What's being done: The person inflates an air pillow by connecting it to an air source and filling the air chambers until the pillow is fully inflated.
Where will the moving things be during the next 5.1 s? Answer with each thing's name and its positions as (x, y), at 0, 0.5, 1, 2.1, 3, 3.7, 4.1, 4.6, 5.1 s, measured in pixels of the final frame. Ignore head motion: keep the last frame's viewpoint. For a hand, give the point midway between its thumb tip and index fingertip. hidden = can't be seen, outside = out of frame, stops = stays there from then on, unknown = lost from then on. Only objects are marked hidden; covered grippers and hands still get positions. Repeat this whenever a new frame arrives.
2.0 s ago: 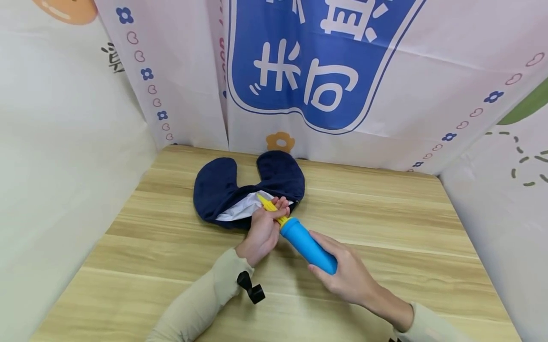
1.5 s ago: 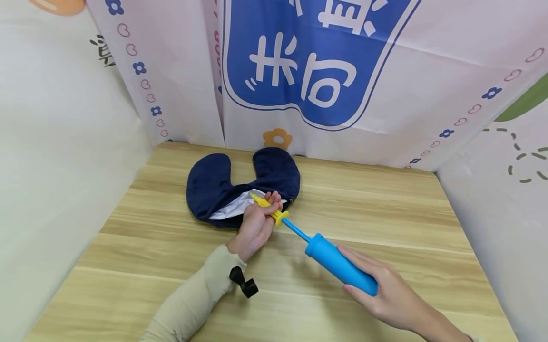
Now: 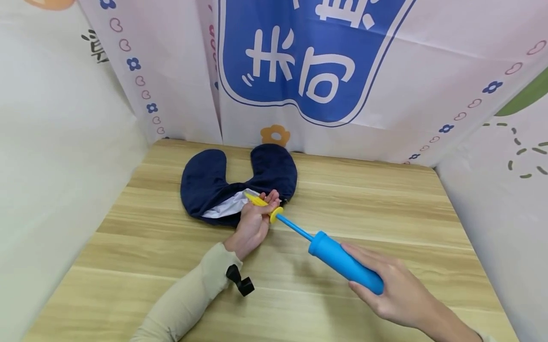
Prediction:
blue hand pump with yellow nozzle: (327, 250) (291, 236) (326, 247) (320, 243) (296, 234) (307, 237) (300, 225) (336, 245) (293, 235)
right hand: (334, 261) (293, 240) (333, 257) (327, 253) (298, 241) (311, 244) (304, 232) (345, 256) (297, 240)

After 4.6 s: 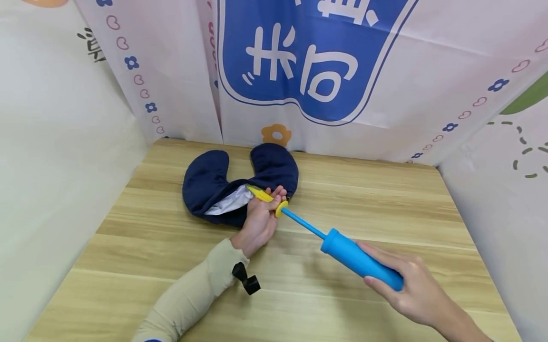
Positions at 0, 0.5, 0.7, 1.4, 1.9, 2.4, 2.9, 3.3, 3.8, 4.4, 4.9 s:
blue hand pump with yellow nozzle: (338, 247) (294, 236) (305, 236) (319, 241) (311, 239) (346, 252) (302, 238) (325, 246) (328, 246) (318, 243) (336, 249)
left hand: (268, 193) (263, 202) (262, 200) (265, 199) (268, 202) (269, 196) (271, 204) (273, 199) stops
right hand: (348, 258) (299, 242) (308, 243) (326, 250) (315, 247) (361, 268) (307, 246) (333, 257) (336, 257) (325, 253) (349, 263)

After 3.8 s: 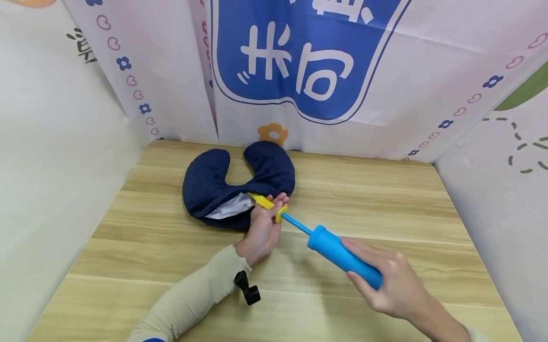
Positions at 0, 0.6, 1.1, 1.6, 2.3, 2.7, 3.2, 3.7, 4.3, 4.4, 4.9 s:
blue hand pump with yellow nozzle: (327, 245) (316, 243) (335, 248) (302, 239) (326, 248) (302, 236) (342, 254) (297, 235) (341, 256) (339, 255) (302, 239)
right hand: (335, 256) (324, 253) (348, 262) (305, 249) (333, 256) (307, 246) (354, 267) (301, 241) (353, 271) (352, 271) (307, 247)

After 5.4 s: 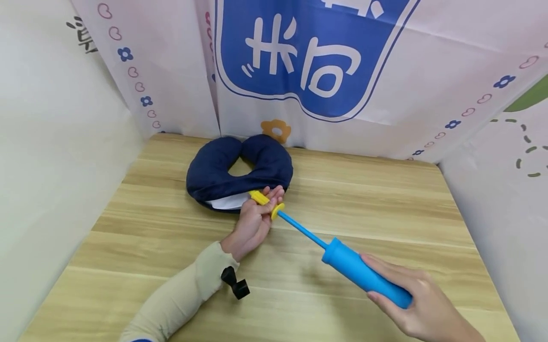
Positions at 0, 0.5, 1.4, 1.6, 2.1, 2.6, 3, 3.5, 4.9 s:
blue hand pump with yellow nozzle: (341, 256) (309, 237) (347, 255) (323, 247) (324, 243) (337, 251) (306, 237) (345, 254) (316, 235)
left hand: (264, 193) (266, 195) (273, 196) (276, 202) (274, 199) (272, 198) (272, 202) (274, 197) (256, 211)
right hand: (355, 274) (317, 246) (361, 268) (333, 257) (333, 257) (350, 264) (308, 243) (359, 270) (320, 242)

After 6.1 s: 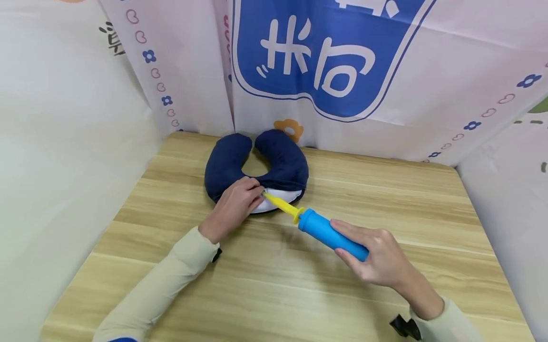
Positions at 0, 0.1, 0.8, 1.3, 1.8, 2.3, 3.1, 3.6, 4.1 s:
navy U-shaped inflatable neck pillow: (256, 182) (256, 182) (257, 181) (258, 181) (258, 183) (250, 188) (265, 199) stops
blue hand pump with yellow nozzle: (322, 229) (320, 228) (317, 226) (328, 223) (336, 215) (386, 208) (402, 213) stops
left hand: (257, 194) (257, 194) (256, 193) (259, 192) (261, 195) (257, 203) (277, 215) stops
right hand: (325, 237) (323, 235) (294, 218) (292, 211) (299, 207) (344, 203) (371, 203) (369, 200) (343, 196)

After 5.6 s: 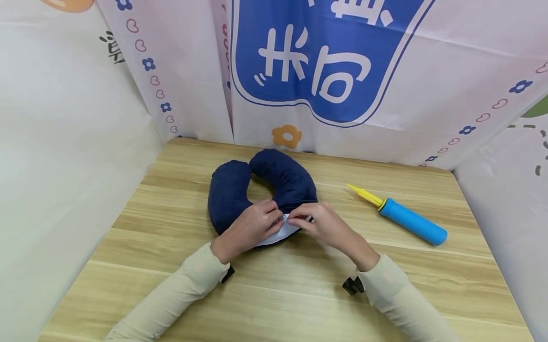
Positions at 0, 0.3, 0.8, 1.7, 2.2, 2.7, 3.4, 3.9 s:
left hand: (275, 220) (274, 220) (272, 219) (271, 220) (267, 219) (264, 220) (268, 219) (263, 213)

